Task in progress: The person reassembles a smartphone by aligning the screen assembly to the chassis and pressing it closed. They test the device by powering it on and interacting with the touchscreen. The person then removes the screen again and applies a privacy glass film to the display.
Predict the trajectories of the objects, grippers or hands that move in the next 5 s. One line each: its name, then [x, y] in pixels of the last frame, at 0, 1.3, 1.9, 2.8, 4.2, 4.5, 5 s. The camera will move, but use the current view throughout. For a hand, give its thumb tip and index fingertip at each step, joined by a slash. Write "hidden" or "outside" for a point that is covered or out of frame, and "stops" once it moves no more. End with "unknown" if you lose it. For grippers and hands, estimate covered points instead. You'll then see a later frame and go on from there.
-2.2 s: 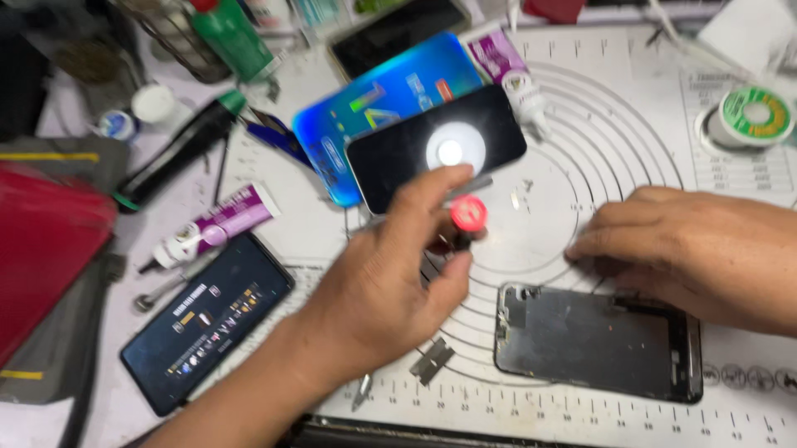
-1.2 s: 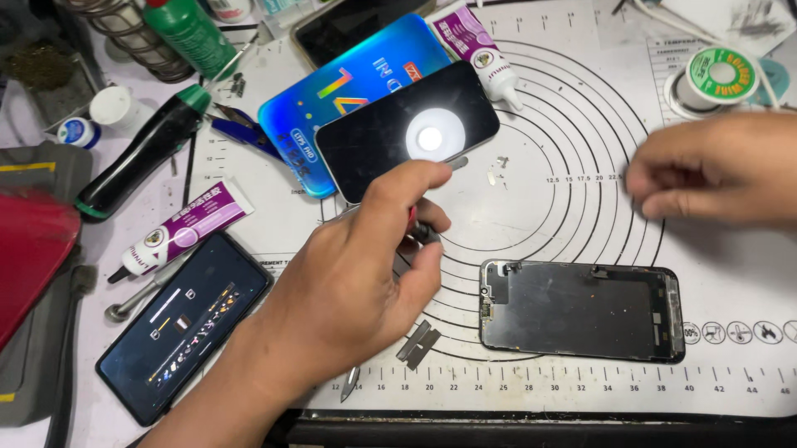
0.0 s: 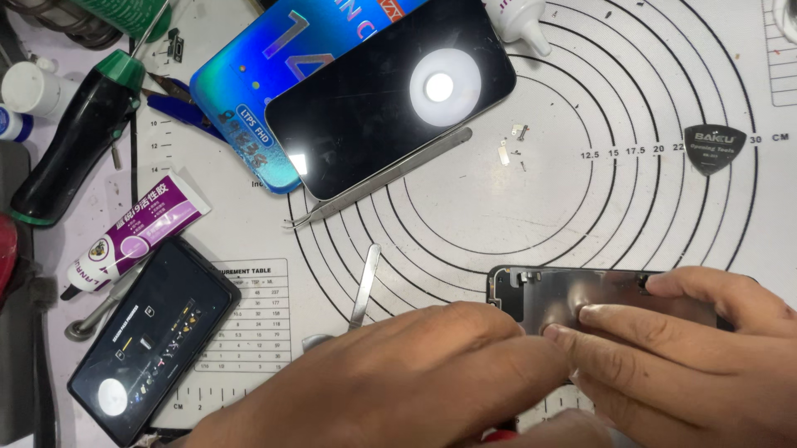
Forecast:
left hand: [541, 398]/[550, 355] [523, 352]/[550, 344] [509, 348]/[527, 368] [554, 410]/[531, 424] [513, 366]/[538, 367] [563, 374]/[528, 346] [504, 392]/[565, 355]
right hand: [607, 406]/[571, 374] [557, 337]/[558, 308] [577, 333]/[585, 311] [578, 345]/[589, 324] [557, 347]/[571, 317] [558, 346]/[579, 322] [554, 348]/[569, 327]

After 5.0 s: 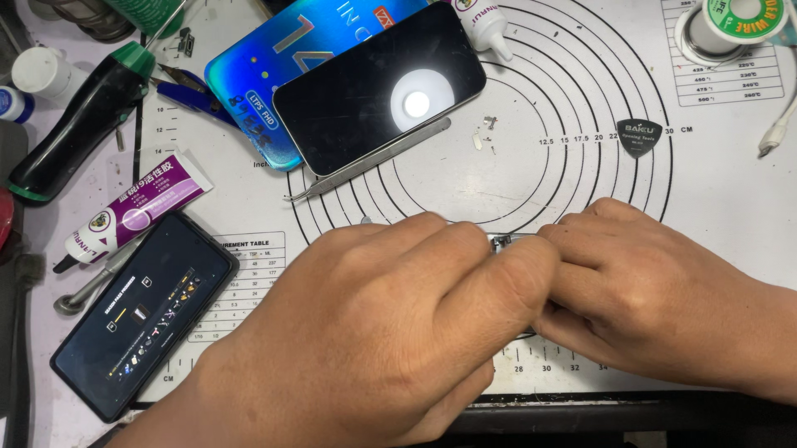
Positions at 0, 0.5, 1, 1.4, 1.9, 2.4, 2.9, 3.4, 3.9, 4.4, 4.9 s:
black precision screwdriver with red cap: hidden hidden hidden [379, 237] [361, 215] [353, 210] [351, 195] [396, 215] [402, 211] [407, 210] [397, 244]
left hand: [482, 314]/[529, 265] [513, 279]/[526, 235] [488, 258]/[487, 195] [454, 214]/[444, 144] [446, 197]/[435, 127] [454, 193]/[439, 113] [433, 183]/[420, 97] [431, 208]/[429, 132] [433, 213]/[430, 140] [435, 219]/[430, 129] [430, 222]/[432, 178]
right hand: [523, 318]/[535, 297] [513, 316]/[519, 291] [501, 316]/[498, 293] [510, 321]/[490, 295] [521, 302]/[495, 282] [511, 287]/[510, 270] [532, 142]/[538, 142] [515, 125]/[531, 123] [524, 132]/[526, 121] [541, 123]/[541, 111] [529, 268]/[513, 235]

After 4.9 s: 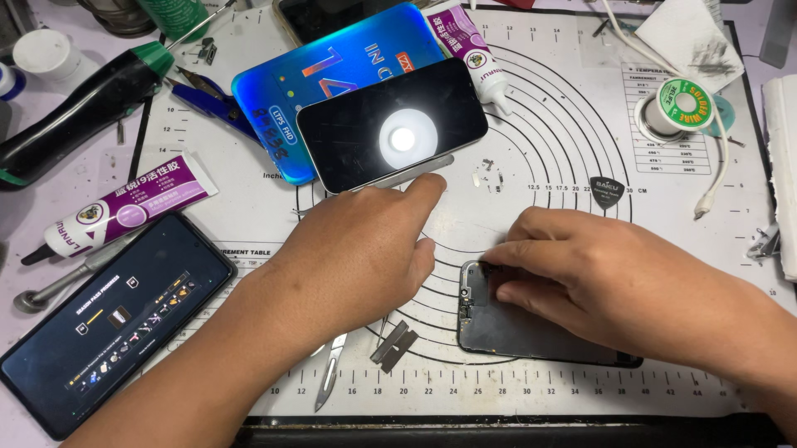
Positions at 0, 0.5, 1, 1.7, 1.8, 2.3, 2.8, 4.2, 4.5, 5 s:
phone screen assembly with metal back: [549, 315] [549, 315] [545, 308] [525, 303] [535, 272] [535, 238] [545, 229] [557, 228] [554, 227] [557, 211]
black precision screwdriver with red cap: [407, 262] [394, 293] [380, 290] [385, 250] stops
red squeeze bottle with white nozzle: outside outside outside outside outside outside outside [493, 216] [505, 250] outside
left hand: [424, 248]/[427, 207] [428, 243]/[416, 212] [417, 223]/[422, 183] [497, 279]/[497, 271] [481, 263]/[482, 256] [449, 95]/[426, 66] outside [499, 302]/[509, 283] [451, 277]/[491, 236] outside
right hand: [510, 297]/[496, 266] [506, 289]/[504, 267] [585, 363]/[573, 249] [562, 293]/[522, 228] [557, 248]/[550, 141] [524, 214]/[499, 193] [524, 219]/[505, 183] [537, 212]/[516, 176] [539, 211]/[515, 177] [551, 194]/[532, 177]

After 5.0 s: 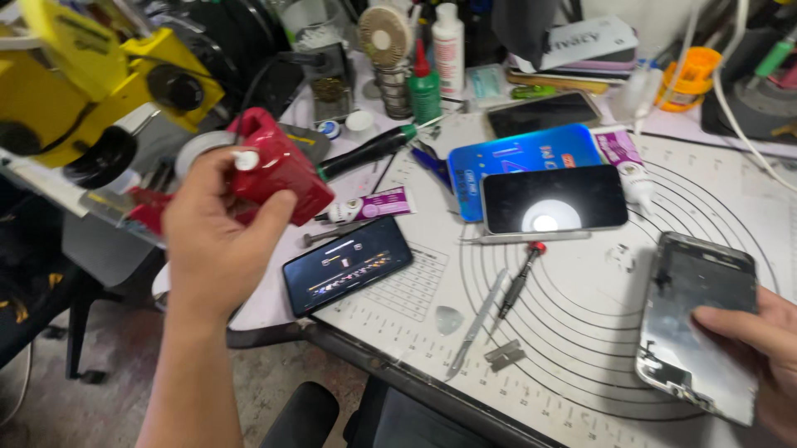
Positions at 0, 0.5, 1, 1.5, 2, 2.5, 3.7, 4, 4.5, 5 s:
phone screen assembly with metal back: [699, 327] [715, 315] [721, 314] [711, 322] [697, 318] [672, 335] [657, 331] [668, 327] [669, 325] [675, 325]
red squeeze bottle with white nozzle: [276, 172] [249, 229] [259, 223] [266, 224] [266, 224] [266, 236] stops
white privacy glass film sheet: [579, 42] [579, 42] [579, 42] [579, 42] [579, 42] [579, 42] [569, 31] [535, 92] [686, 157] [632, 189]
left hand: [286, 197]/[254, 152] [264, 233]/[229, 206] [274, 237]/[224, 207] [274, 241]/[242, 217] [277, 247]/[211, 211] [404, 309]/[396, 289] [528, 51]/[527, 49] [514, 142]/[522, 131] [608, 234]/[622, 215] [613, 290]/[620, 235]
right hand: [697, 312]/[678, 291] [725, 314]/[726, 281] [718, 316]/[708, 281] [710, 317]/[701, 277] [697, 319]/[687, 277] [679, 325]/[670, 296] [663, 322]/[657, 275] [666, 318]/[654, 274] [670, 316]/[659, 276] [676, 316]/[666, 275]

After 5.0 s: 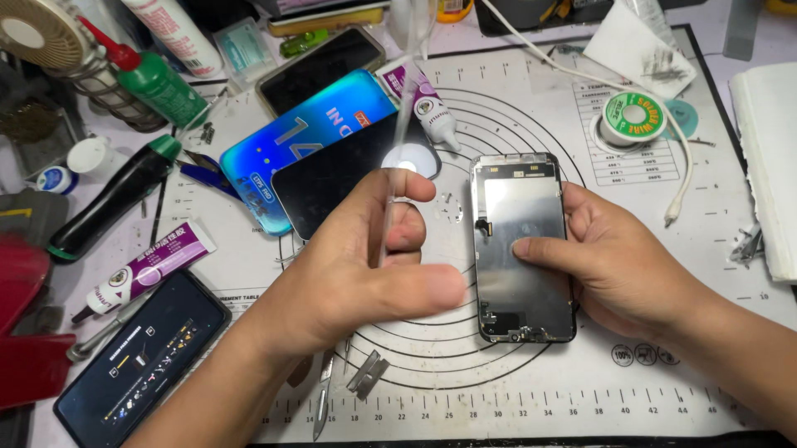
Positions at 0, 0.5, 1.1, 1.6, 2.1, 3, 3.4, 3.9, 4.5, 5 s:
phone screen assembly with metal back: [522, 248] [530, 252] [535, 252] [538, 262] [530, 261] [524, 252] stops
white privacy glass film sheet: [398, 156] [469, 185] [483, 219] [500, 230] [520, 234] [577, 294] [583, 347] [586, 351] [578, 372] [584, 376]
left hand: [438, 265]/[437, 188] [454, 278]/[460, 286] [471, 317]/[473, 313] [479, 318]/[484, 307] [487, 320]/[486, 306] [493, 324]/[492, 320] [494, 327]/[497, 319] [496, 327]/[500, 321] [505, 333]/[506, 321] [509, 334]/[516, 319]
right hand: [518, 241]/[502, 200] [523, 246]/[503, 204] [526, 249]/[511, 207] [528, 251]/[512, 210] [528, 253]/[505, 240] [523, 256]/[515, 213] [527, 252]/[513, 210] [530, 253]/[519, 213] stops

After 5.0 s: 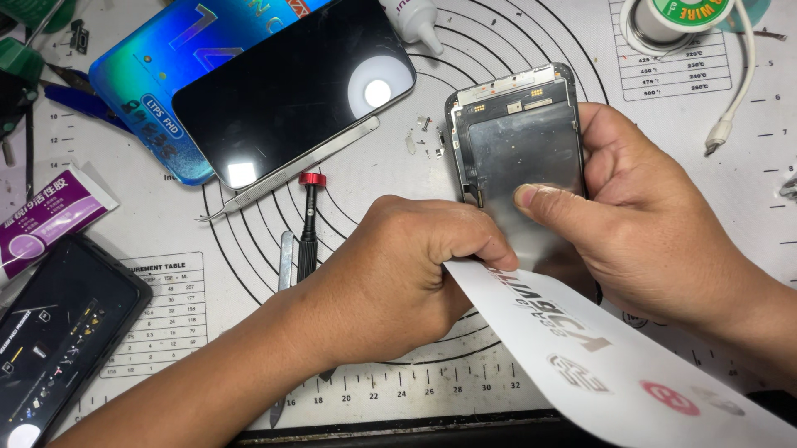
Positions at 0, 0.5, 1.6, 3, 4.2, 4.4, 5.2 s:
white privacy glass film sheet: [598, 358] [611, 353] [612, 345] [634, 310] [615, 304] [609, 302] [622, 290]
left hand: [499, 292]/[509, 276] [506, 286]/[516, 273] [499, 288]/[509, 278] [515, 282]/[520, 277] [486, 289]/[492, 284] [481, 293]/[483, 285] [491, 291]/[490, 282]

